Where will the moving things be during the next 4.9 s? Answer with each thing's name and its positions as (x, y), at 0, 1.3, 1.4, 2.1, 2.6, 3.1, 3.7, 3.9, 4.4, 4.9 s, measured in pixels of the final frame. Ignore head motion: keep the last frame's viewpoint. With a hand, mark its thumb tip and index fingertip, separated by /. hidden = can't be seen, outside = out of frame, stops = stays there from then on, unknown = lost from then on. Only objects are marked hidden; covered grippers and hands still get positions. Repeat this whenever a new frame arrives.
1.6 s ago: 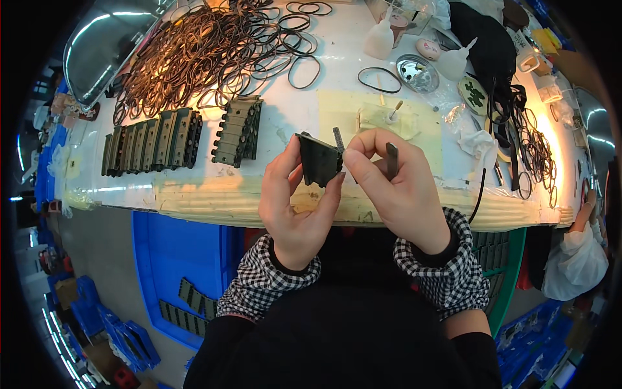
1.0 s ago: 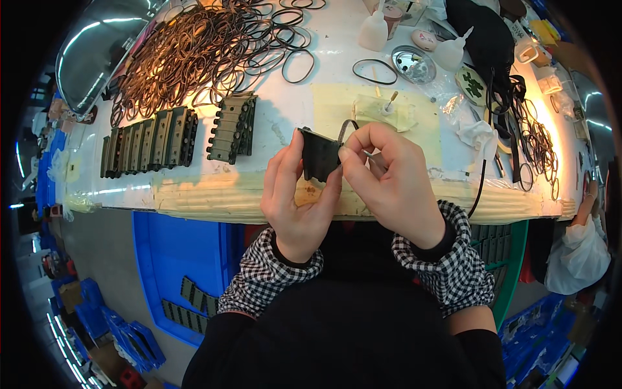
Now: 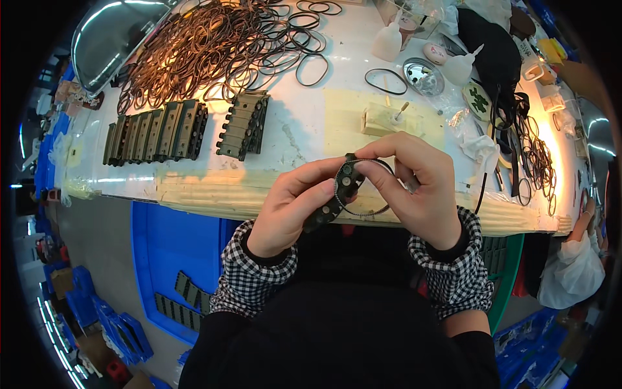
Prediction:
dark green toy tank chassis: (336, 193) (335, 174) (336, 176) (336, 177) (339, 195) (339, 193) (346, 183) (348, 183) (348, 185) (328, 181)
black rubber track band: (363, 187) (354, 142) (356, 142) (356, 158) (358, 193) (358, 198) (357, 200) (357, 203) (365, 193) (348, 162)
metal tweezers: hidden (377, 178) (372, 178) (398, 184) (388, 188) (391, 200) (383, 208) (381, 213) (393, 201) (391, 208)
left hand: (328, 183)/(349, 160) (346, 190)/(324, 139) (344, 192)/(325, 141) (334, 184)/(324, 136) (333, 175)/(348, 159) (338, 177)/(349, 157) (346, 187)/(351, 161) (347, 189)/(350, 163) (342, 182)/(352, 162) (322, 159)/(327, 137)
right hand: (368, 167)/(369, 157) (348, 171)/(358, 177) (347, 175)/(358, 180) (367, 152)/(368, 135) (357, 169)/(348, 156) (367, 185)/(360, 164) (370, 193)/(366, 171) (372, 194)/(366, 176) (369, 185)/(365, 166) (352, 177)/(360, 159)

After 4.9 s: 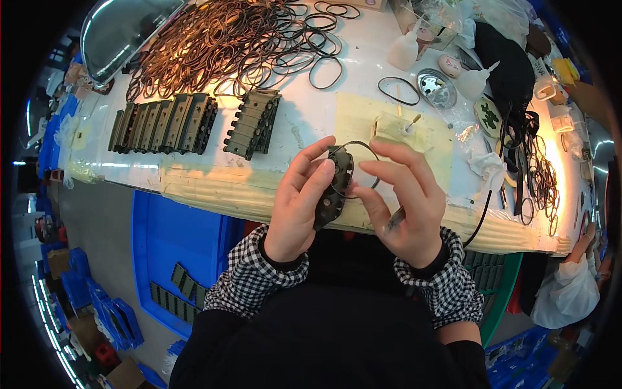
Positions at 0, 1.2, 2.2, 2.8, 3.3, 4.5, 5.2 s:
dark green toy tank chassis: (333, 187) (341, 204) (337, 209) (338, 211) (346, 202) (355, 202) (352, 204)
black rubber track band: (355, 169) (358, 200) (354, 208) (356, 210) (357, 212) (364, 222) (362, 221)
metal tweezers: (395, 220) (402, 204) (395, 218) (395, 220) (397, 219) (397, 239) (395, 240)
left hand: (329, 165)/(336, 142) (348, 185)/(357, 154) (345, 189)/(362, 169) (346, 189)/(352, 151) (356, 196)/(366, 165) (358, 211)/(370, 183) (359, 198)/(362, 174)
right hand: (358, 185)/(368, 169) (365, 175)/(366, 156) (369, 195)/(367, 173) (378, 195)/(370, 176) (376, 189)/(373, 175) (389, 210)/(377, 192) (375, 202)/(375, 191)

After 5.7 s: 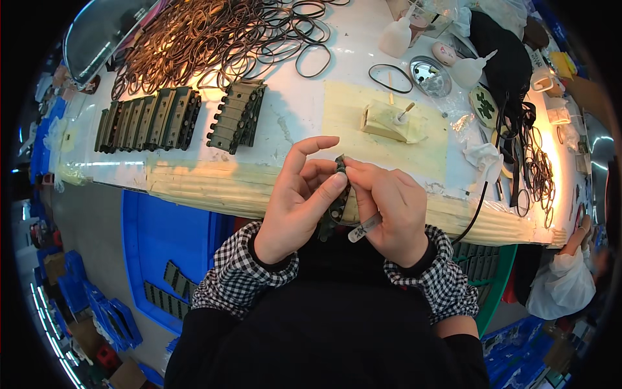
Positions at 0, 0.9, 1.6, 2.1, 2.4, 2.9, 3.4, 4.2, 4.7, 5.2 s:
dark green toy tank chassis: (336, 199) (332, 170) (334, 169) (335, 173) (334, 170) (333, 170) (336, 168) (354, 219) (366, 213) (360, 198)
black rubber track band: (348, 199) (346, 166) (340, 169) (341, 175) (339, 171) (338, 171) (342, 169) (356, 223) (368, 216) (363, 201)
metal tweezers: (365, 228) (365, 229) (382, 203) (350, 248) (341, 270) (389, 207) (383, 205) (433, 180) (428, 202) (425, 199)
left hand: (341, 182)/(335, 142) (326, 139)/(329, 130) (328, 135)/(331, 125) (329, 135)/(332, 127) (329, 134)/(332, 124) (327, 136)/(333, 125) (333, 153)/(328, 107) (356, 215)/(367, 206) (353, 220)/(365, 208) (352, 204)/(364, 181)
right hand: (356, 190)/(352, 174) (357, 200)/(355, 190) (346, 208)/(351, 200) (344, 217)/(348, 212) (348, 224)/(344, 218) (348, 202)/(352, 201) (341, 213)/(350, 201) (384, 203)/(375, 193) (382, 211)/(382, 202) (377, 197)/(374, 190)

